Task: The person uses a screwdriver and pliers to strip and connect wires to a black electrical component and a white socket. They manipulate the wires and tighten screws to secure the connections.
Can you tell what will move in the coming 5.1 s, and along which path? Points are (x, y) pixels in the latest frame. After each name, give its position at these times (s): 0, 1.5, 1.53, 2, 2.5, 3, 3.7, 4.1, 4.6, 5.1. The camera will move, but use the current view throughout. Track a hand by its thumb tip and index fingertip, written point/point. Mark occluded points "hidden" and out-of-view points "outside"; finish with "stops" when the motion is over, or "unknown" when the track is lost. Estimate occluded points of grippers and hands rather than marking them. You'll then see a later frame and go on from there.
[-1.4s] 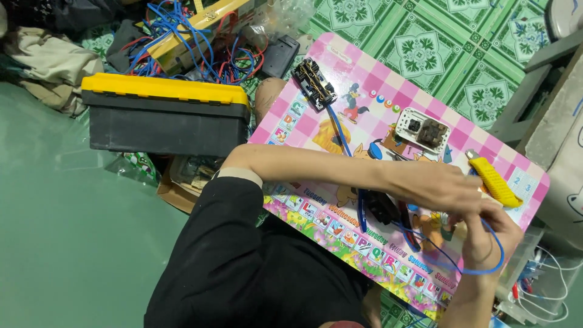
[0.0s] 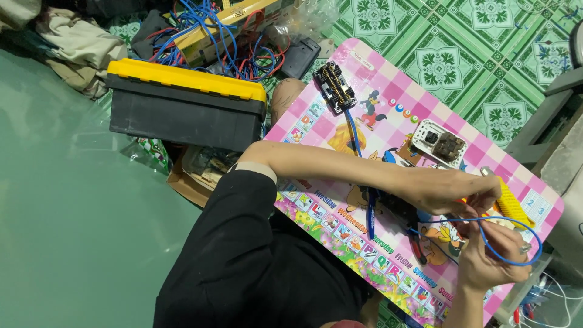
white socket: (439, 143) (439, 143) (439, 143) (438, 144) (452, 190) (446, 196) (435, 191) (453, 191) stops
blue wire: (537, 255) (525, 250) (527, 266) (516, 277) (471, 296) (475, 296) (486, 292) (482, 293) (461, 295) (463, 293)
left hand: (471, 221)/(488, 202) (442, 220)/(465, 228) (436, 218)/(458, 232) (417, 154)/(438, 115) (426, 195)/(447, 174) (422, 203)/(443, 181) (421, 200)/(438, 178) (436, 207)/(435, 203) (432, 207)/(431, 207) (431, 203)/(454, 191)
right hand: (474, 219)/(485, 223) (504, 221)/(512, 219) (503, 221)/(511, 219) (483, 213)/(499, 205) (452, 202)/(458, 208) (453, 203)/(454, 209) (454, 204)/(460, 209) (442, 205)/(451, 211) (432, 214)/(442, 217) (434, 211)/(443, 214)

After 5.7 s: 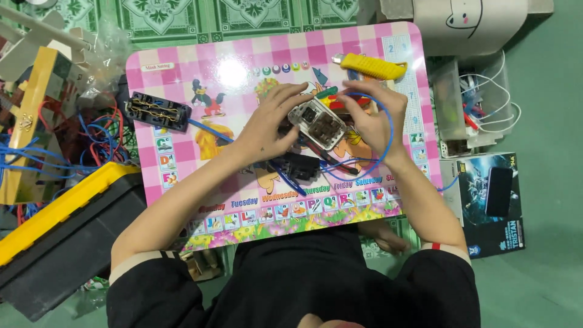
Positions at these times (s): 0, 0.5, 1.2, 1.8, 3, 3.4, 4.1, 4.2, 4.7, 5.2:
white socket: (318, 123) (298, 105) (288, 66) (283, 63) (285, 82) (285, 81) (285, 83) (285, 84) (289, 82) (292, 85)
blue wire: (390, 144) (381, 140) (381, 150) (382, 142) (385, 171) (386, 172) (386, 171) (386, 172) (393, 168) (397, 160)
green-handled screwdriver: (326, 93) (321, 97) (314, 103) (328, 106) (328, 117) (333, 120) (334, 121) (334, 122) (339, 112) (336, 114)
left hand: (298, 123)/(313, 96) (289, 125)/(282, 81) (274, 94)/(262, 49) (275, 88)/(261, 52) (278, 102)/(273, 62) (280, 101)/(272, 58) (282, 106)/(274, 60) (282, 105)/(274, 60) (281, 109)/(273, 61) (283, 112)/(279, 63)
right hand: (340, 93)/(342, 84) (370, 111)/(348, 92) (323, 110)/(321, 98) (335, 95)/(333, 91) (322, 114)/(314, 107) (325, 115)/(316, 110) (324, 117)/(316, 111) (322, 118)/(315, 112) (331, 112)/(326, 96) (347, 101)/(334, 89)

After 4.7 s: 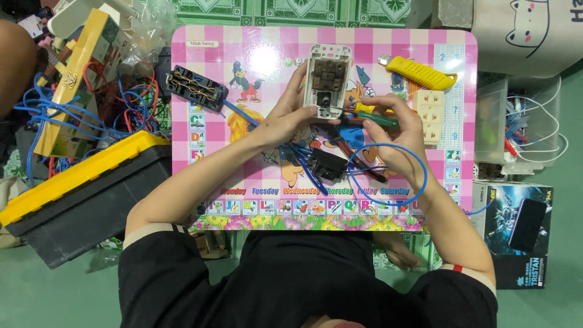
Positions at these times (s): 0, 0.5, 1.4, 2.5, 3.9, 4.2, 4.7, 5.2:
blue wire: (424, 182) (430, 175) (430, 177) (433, 171) (429, 170) (436, 167) (423, 173) (424, 178)
green-handled screwdriver: (374, 118) (371, 119) (375, 117) (368, 118) (380, 126) (393, 118) (394, 101) (372, 71)
left hand: (315, 107)/(314, 57) (317, 111)/(320, 60) (321, 111)/(314, 60) (323, 110)/(319, 59) (326, 117)/(319, 62) (321, 111)/(315, 63) (318, 109)/(309, 60) (314, 107)/(298, 59)
right hand: (366, 116)/(364, 99) (385, 107)/(373, 93) (371, 124)/(373, 91) (385, 105)/(379, 82) (367, 119)/(372, 87) (384, 109)/(387, 84) (371, 113)/(384, 111) (372, 168)/(366, 160)

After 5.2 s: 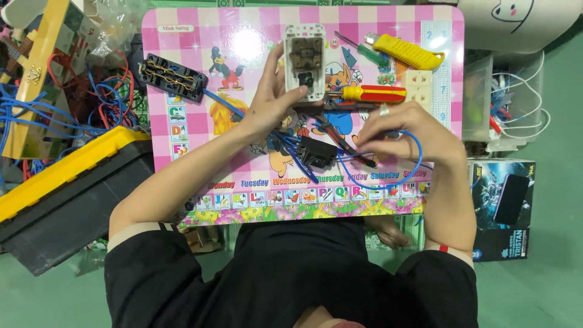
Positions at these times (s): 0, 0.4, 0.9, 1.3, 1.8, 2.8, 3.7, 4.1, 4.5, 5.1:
white socket: (305, 62) (321, 85) (323, 90) (325, 91) (329, 90) (325, 93) (281, 45) (276, 46) (287, 53) (294, 57)
blue wire: (419, 164) (419, 159) (397, 178) (393, 181) (394, 180) (401, 175) (368, 134) (355, 138) (331, 147) (343, 149)
small black electrical component: (317, 152) (317, 152) (317, 152) (317, 152) (317, 152) (317, 152) (317, 152) (317, 152) (317, 152) (309, 164)
left hand: (304, 92)/(285, 39) (316, 115)/(306, 63) (322, 112)/(311, 70) (322, 113)/(311, 71) (325, 118)/(303, 52) (328, 118)/(331, 110) (284, 66)/(279, 60) (275, 64)/(268, 58) (282, 73)/(276, 63) (288, 77)/(281, 70)
right hand: (365, 155)/(359, 146) (353, 115)/(359, 106) (340, 110)/(348, 100) (335, 112)/(342, 104) (338, 117)/(340, 119) (333, 114)/(339, 118) (349, 101)/(353, 95) (339, 111)/(343, 109) (337, 149)/(328, 144) (314, 144)/(307, 138)

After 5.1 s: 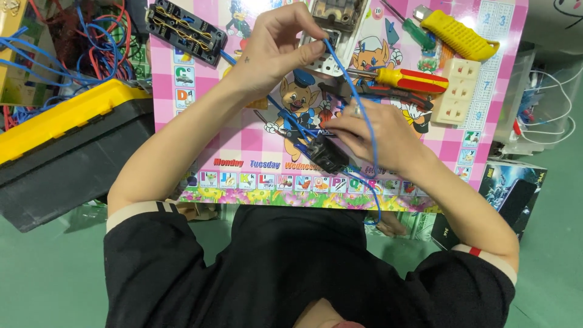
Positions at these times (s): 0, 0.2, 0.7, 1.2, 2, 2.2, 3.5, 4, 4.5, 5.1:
white socket: (335, 27) (334, 29) (334, 28) (335, 28) (347, 31) (357, 44) (355, 47) (359, 56) (359, 56) (344, 37)
blue wire: (373, 146) (380, 146) (379, 140) (378, 140) (357, 154) (375, 157) (388, 167) (375, 164) (371, 163) (363, 152)
left hand: (323, 51)/(316, 42) (323, 50)/(316, 39) (322, 50)/(318, 40) (324, 50)/(320, 42) (329, 61)/(325, 54) (341, 75)/(337, 71) (345, 80)/(343, 76) (345, 80)/(344, 77) (338, 80)/(339, 78) (327, 68)/(323, 57)
right hand: (337, 132)/(330, 125) (326, 128)/(318, 121) (319, 125)/(306, 119) (307, 141)/(295, 132) (353, 125)/(349, 127) (380, 105)/(384, 112) (354, 111)/(367, 83) (364, 111)/(367, 84) (368, 108)/(368, 84) (415, 54)/(424, 38)

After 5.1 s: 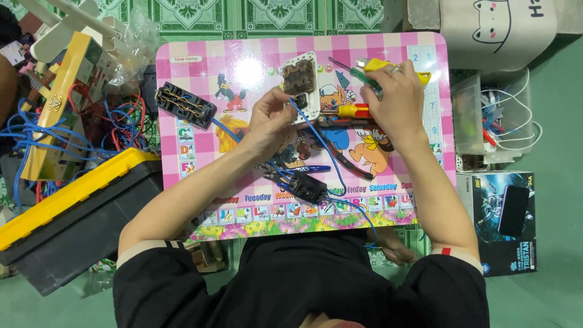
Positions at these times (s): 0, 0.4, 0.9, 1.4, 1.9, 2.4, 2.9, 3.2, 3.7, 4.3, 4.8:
blue wire: (338, 171) (338, 171) (338, 172) (345, 171) (349, 170) (352, 170) (367, 169) stops
green-handled screwdriver: (361, 76) (379, 87) (347, 116) (345, 114) (346, 114) (348, 113) (350, 113) (350, 115) (350, 116) (349, 118) (353, 122)
left hand: (292, 111)/(289, 103) (299, 100)/(298, 99) (297, 104)/(297, 102) (298, 104)/(298, 105) (301, 104)/(300, 103) (299, 107)/(299, 106) (306, 110)/(304, 107) stops
right hand: (365, 87)/(368, 74) (387, 87)/(376, 79) (352, 115)/(346, 108) (349, 113)/(343, 108) (347, 114)/(344, 108) (347, 113)/(344, 107) (350, 109)/(347, 104) (351, 109)/(352, 108) (343, 116)/(349, 108) (341, 118)/(344, 108) (344, 123)/(346, 111)

